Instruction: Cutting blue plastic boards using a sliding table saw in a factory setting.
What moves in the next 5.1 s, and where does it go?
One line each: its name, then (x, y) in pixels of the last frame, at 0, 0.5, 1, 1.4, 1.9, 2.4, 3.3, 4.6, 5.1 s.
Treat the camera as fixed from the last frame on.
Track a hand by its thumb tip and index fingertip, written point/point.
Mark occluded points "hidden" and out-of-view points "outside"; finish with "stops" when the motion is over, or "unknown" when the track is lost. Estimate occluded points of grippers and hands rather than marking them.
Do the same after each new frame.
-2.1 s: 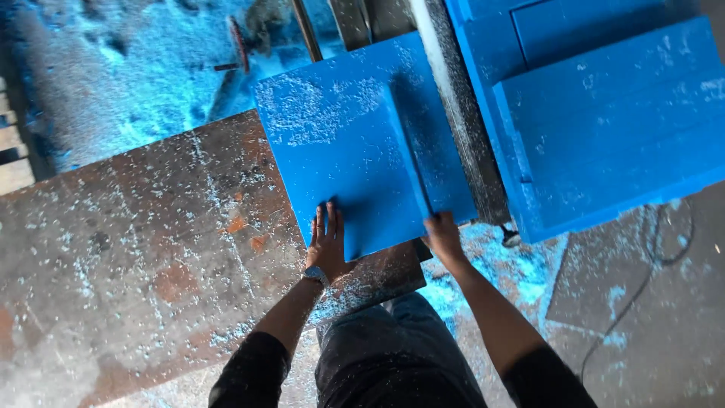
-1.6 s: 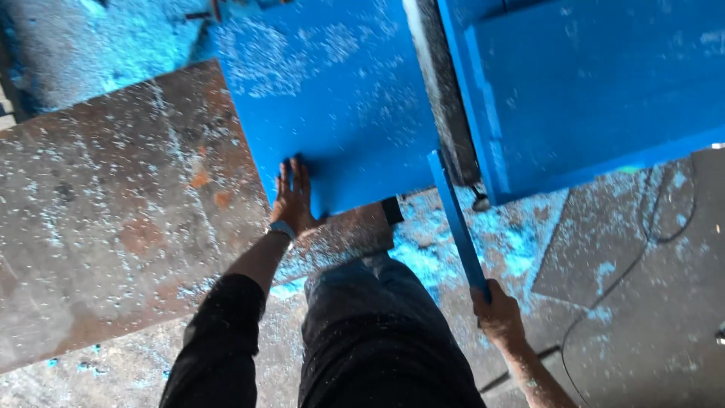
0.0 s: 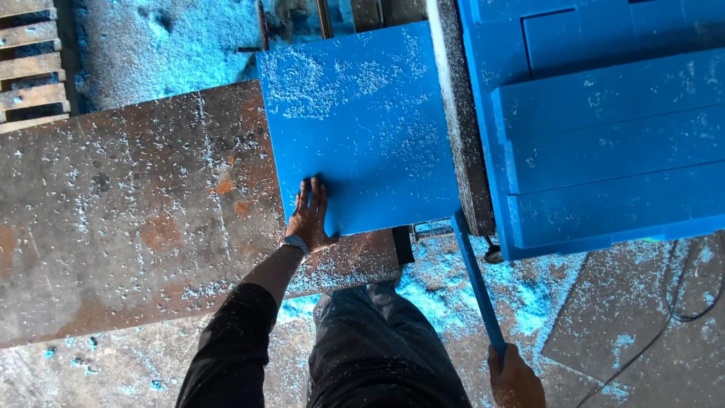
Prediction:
large blue plastic board: (360, 134) (358, 131) (357, 126) (356, 123) (355, 116) (348, 105) (348, 96) (313, 73) (305, 59)
blue push stick: (479, 288) (479, 287) (479, 279) (480, 277) (480, 271) (484, 256) (476, 251) (455, 195) (410, 142)
rusty metal sliding saw table: (176, 215) (178, 213) (177, 213) (174, 212) (180, 202) (170, 201) (171, 193) (152, 176) (153, 162)
narrow blue plastic strip: hidden hidden hidden hidden hidden hidden hidden (399, 48) outside
left hand: (341, 232)/(323, 187) (341, 230)/(322, 184) (339, 228)/(321, 181) (338, 227)/(320, 179) (336, 223)/(318, 172) (337, 215)/(316, 163) (332, 212)/(312, 157) (320, 181)/(298, 130) (315, 169)/(293, 115)
right hand: (492, 353)/(503, 362) (490, 350)/(500, 357) (491, 344)/(499, 351) (492, 343)/(503, 354) (492, 339)/(504, 350) (497, 327)/(510, 338) (487, 321)/(499, 331) (460, 254)/(470, 267) (428, 198)/(420, 214)

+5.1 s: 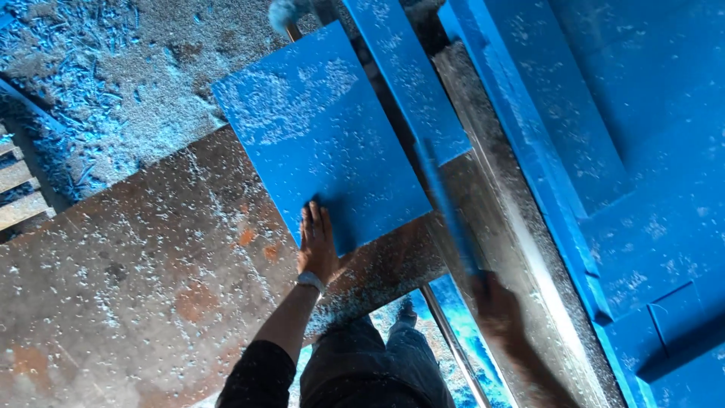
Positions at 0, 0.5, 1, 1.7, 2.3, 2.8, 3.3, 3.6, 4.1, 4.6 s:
large blue plastic board: (322, 145) (319, 136) (334, 144) (319, 147) (319, 168) (312, 173) (342, 181) (339, 185) (351, 191) (375, 207)
blue push stick: (450, 213) (325, 198) stops
rusty metal sliding saw table: (193, 283) (195, 264) (203, 264) (203, 264) (203, 264) (242, 243) (205, 298) (198, 314) (212, 313) (237, 309)
narrow blue plastic strip: (408, 70) (408, 70) (401, 62) (606, 149) (697, 216) (680, 190) hidden hidden hidden hidden
left hand: (353, 250)/(323, 207) (348, 245)/(320, 201) (360, 236)/(323, 201) (352, 257)/(314, 218) (341, 271)/(310, 237) (341, 273)/(307, 240) (362, 280)/(329, 247) (362, 288)/(330, 252) (367, 291)/(341, 263) (350, 264)/(328, 257)
right hand: (485, 275)/(476, 288) (381, 158)/(404, 142) (401, 97)/(419, 35) (576, 155)/(638, 112) (653, 205)/(701, 216) (641, 180)/(681, 168) (549, 238)/(569, 232) (430, 281)/(437, 275) (430, 264)/(434, 258) (447, 278)/(472, 271)

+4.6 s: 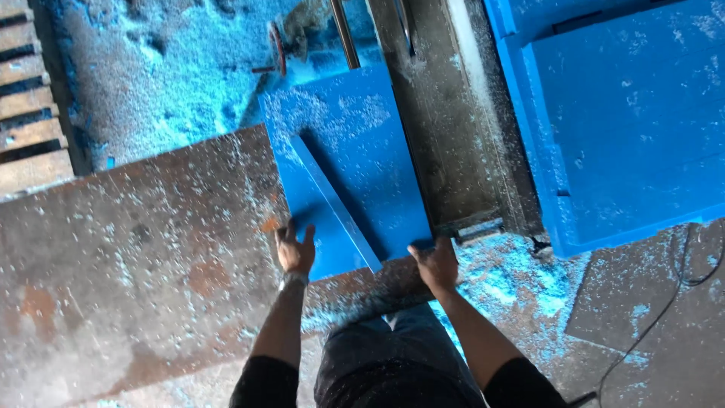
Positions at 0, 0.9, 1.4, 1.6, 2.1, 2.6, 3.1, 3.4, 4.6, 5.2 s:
large blue plastic board: (346, 172) (368, 159) (373, 170) (379, 179) (367, 166) (376, 144) (378, 143) (377, 138) (367, 121) (361, 118)
blue push stick: (335, 203) (335, 203) (335, 203) (335, 203) (335, 203) (335, 203) (370, 175) (366, 177) (485, 275) (478, 269)
rusty metal sliding saw table: (198, 263) (191, 234) (187, 244) (187, 244) (187, 244) (187, 244) (187, 244) (187, 244) (187, 244) (171, 236)
left hand: (316, 226)/(295, 219) (329, 214)/(312, 212) (331, 235)/(324, 232) (336, 234)/(327, 236) (320, 199)/(312, 197) (336, 180)/(321, 183) (346, 188)/(323, 180) (358, 204)/(326, 176) (360, 229)/(337, 182) (360, 224)/(332, 182)
right hand: (411, 248)/(438, 245) (418, 127)/(436, 119) (403, 65)/(418, 47) (445, 158)/(459, 148) (437, 240)/(430, 265) (440, 221)/(440, 233) (399, 226)/(417, 209) (386, 232)/(397, 217) (506, 336)/(517, 346) (499, 333)/(511, 345)

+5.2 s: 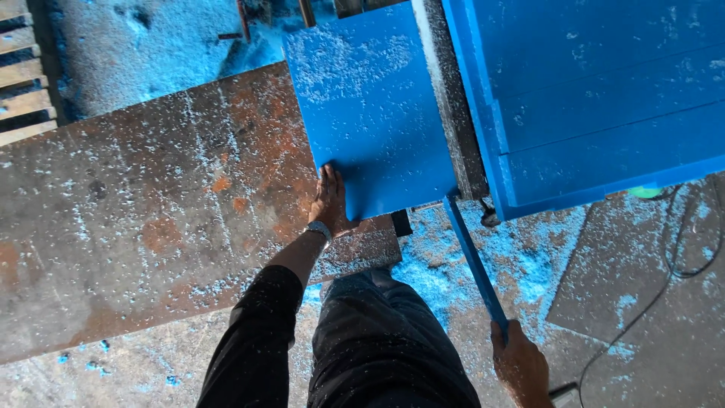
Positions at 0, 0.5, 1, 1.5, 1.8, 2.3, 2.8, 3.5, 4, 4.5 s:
large blue plastic board: (370, 111) (369, 114) (370, 113) (366, 109) (363, 105) (360, 102) (355, 90) (344, 77) stops
blue push stick: (477, 267) (474, 265) (475, 267) (473, 265) (470, 262) (466, 257) (467, 239) (452, 220) (447, 220) (453, 222)
rusty metal sliding saw table: (176, 215) (170, 216) (170, 213) (166, 213) (166, 212) (162, 208) (164, 202) (156, 188) stops
left hand: (363, 217)/(338, 173) (357, 216)/(335, 173) (357, 215)/(334, 172) (356, 214)/(333, 168) (355, 211)/(330, 168) (352, 208)/(327, 162) (351, 201)/(325, 152) (347, 190)/(316, 141) stops
right hand: (493, 331)/(504, 344) (492, 329)/(502, 339) (491, 330)/(501, 342) (488, 328)/(498, 337) (488, 324)/(499, 334) (485, 322)/(496, 329) (486, 308)/(498, 319) (486, 294)/(500, 302) (489, 296)/(503, 308) (484, 296)/(496, 303)

